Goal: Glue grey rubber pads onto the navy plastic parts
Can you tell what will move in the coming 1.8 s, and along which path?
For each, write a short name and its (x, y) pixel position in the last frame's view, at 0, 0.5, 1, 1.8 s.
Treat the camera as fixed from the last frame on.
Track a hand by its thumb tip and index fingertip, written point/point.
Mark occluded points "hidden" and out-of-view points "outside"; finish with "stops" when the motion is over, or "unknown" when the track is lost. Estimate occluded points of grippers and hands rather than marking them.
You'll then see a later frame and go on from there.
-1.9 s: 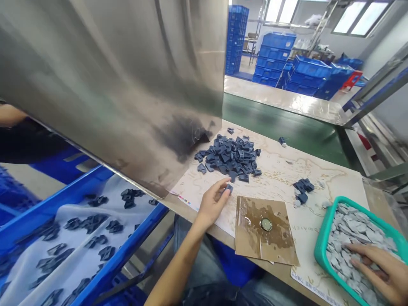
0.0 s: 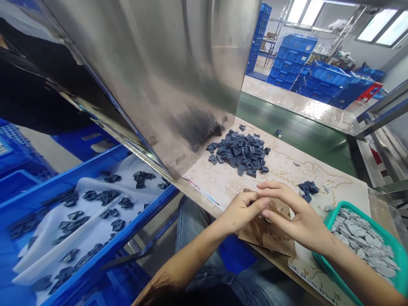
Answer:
left hand: (274, 198)/(263, 214) (262, 196)/(264, 205) (247, 185)/(243, 199) (224, 171)/(221, 193)
right hand: (263, 207)/(256, 196) (259, 202)/(248, 202) (247, 194)/(241, 185) (241, 191)/(241, 202)

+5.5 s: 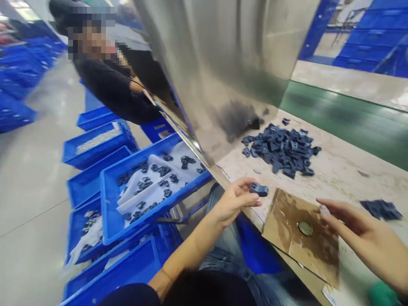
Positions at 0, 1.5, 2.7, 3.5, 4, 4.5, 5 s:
navy plastic part: (259, 190) (299, 209) (318, 215) (326, 229) (361, 177) outside outside
grey rubber pad: (324, 210) (329, 227) (339, 226) (344, 231) (375, 177) outside outside
left hand: (265, 195)/(257, 183) (283, 215)/(268, 202) (299, 238)/(293, 220) (304, 245)/(306, 235) (267, 183)/(262, 164) (261, 175)/(261, 165) (280, 178)/(279, 165)
right hand: (320, 217)/(314, 207) (309, 227)/(302, 226) (346, 263)/(333, 245) (336, 258)/(322, 246) (371, 180)/(368, 177) outside outside

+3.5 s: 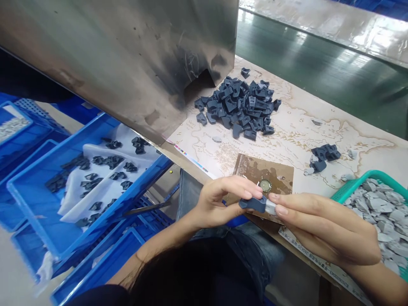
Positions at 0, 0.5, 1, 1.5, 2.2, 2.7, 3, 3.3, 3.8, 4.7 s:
navy plastic part: (253, 204) (313, 119) (274, 48) stops
grey rubber pad: (271, 207) (329, 115) (280, 52) stops
navy plastic part: hidden hidden hidden hidden (230, 142) (232, 160) (231, 157) (234, 159) stops
grey rubber pad: hidden hidden hidden hidden hidden (350, 211) (322, 196) (306, 195) (277, 180) (264, 184)
left hand: (254, 209)/(252, 201) (224, 149)/(216, 127) (221, 140)/(221, 129) (241, 140)/(239, 125) (237, 148)/(235, 139) (233, 160)/(232, 150) (235, 161)/(233, 153) (237, 164)/(235, 156) (234, 161)/(233, 152) (238, 163)/(236, 156)
right hand: (283, 213)/(268, 208) (325, 124)/(323, 121) (398, 71)/(402, 87) (366, 234)/(368, 226) (353, 242)/(346, 234) (347, 212)/(346, 205) (320, 198)/(317, 195) (304, 195)/(297, 183) (272, 182)/(270, 181) (265, 181)/(271, 187)

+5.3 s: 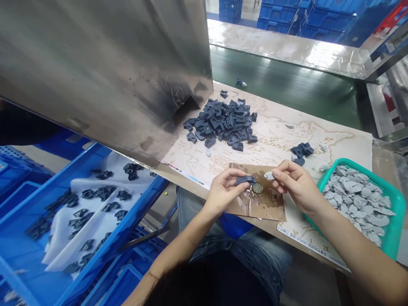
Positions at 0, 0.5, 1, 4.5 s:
navy plastic part: (245, 180) (254, 183) (255, 186) (226, 85)
grey rubber pad: (269, 176) (264, 181) (262, 184) (231, 87)
left hand: (251, 184)/(245, 176) (257, 188)/(251, 180) (257, 189)/(252, 182) (200, 146)/(215, 169)
right hand: (270, 171)/(275, 176) (268, 180)/(271, 183) (266, 182)/(267, 186) (304, 191)/(297, 202)

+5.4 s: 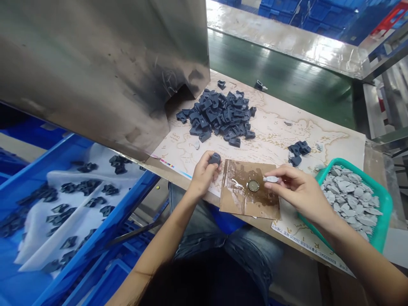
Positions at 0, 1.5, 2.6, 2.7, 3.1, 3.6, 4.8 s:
navy plastic part: (215, 159) (215, 158) (254, 184) (256, 185) (255, 184) (254, 189) (250, 194)
grey rubber pad: (272, 179) (242, 180) (279, 180) (277, 181) (272, 182) (268, 187) (291, 189)
left hand: (216, 165)/(217, 160) (223, 164)/(220, 158) (254, 189)/(253, 183) (256, 190)/(255, 183) (257, 190)/(256, 183) (257, 194)/(257, 186) (256, 203)/(243, 187)
right hand: (262, 183)/(263, 179) (260, 184)/(249, 185) (270, 178)/(269, 181) (268, 179)/(267, 181) (266, 180)/(264, 182) (264, 188)/(264, 191) (286, 185)/(283, 187)

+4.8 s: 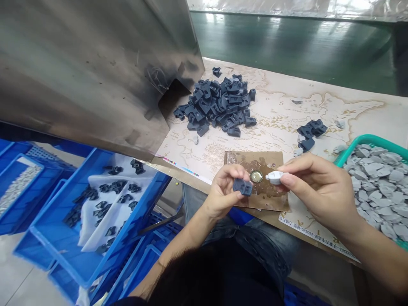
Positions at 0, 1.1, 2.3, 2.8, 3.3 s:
navy plastic part: (242, 186) (249, 192) (295, 58) (273, 23) (273, 23)
grey rubber pad: (275, 177) (263, 190) (312, 56) (285, 25) (285, 25)
navy plastic part: hidden hidden hidden (202, 128) (195, 122)
left hand: (249, 195)/(237, 179) (256, 199)/(238, 206) (202, 120)/(198, 119) (208, 129)/(202, 127) (201, 124)/(197, 121)
right hand: (278, 172)/(279, 176) (264, 189)/(265, 191) (319, 71)/(326, 80) unknown

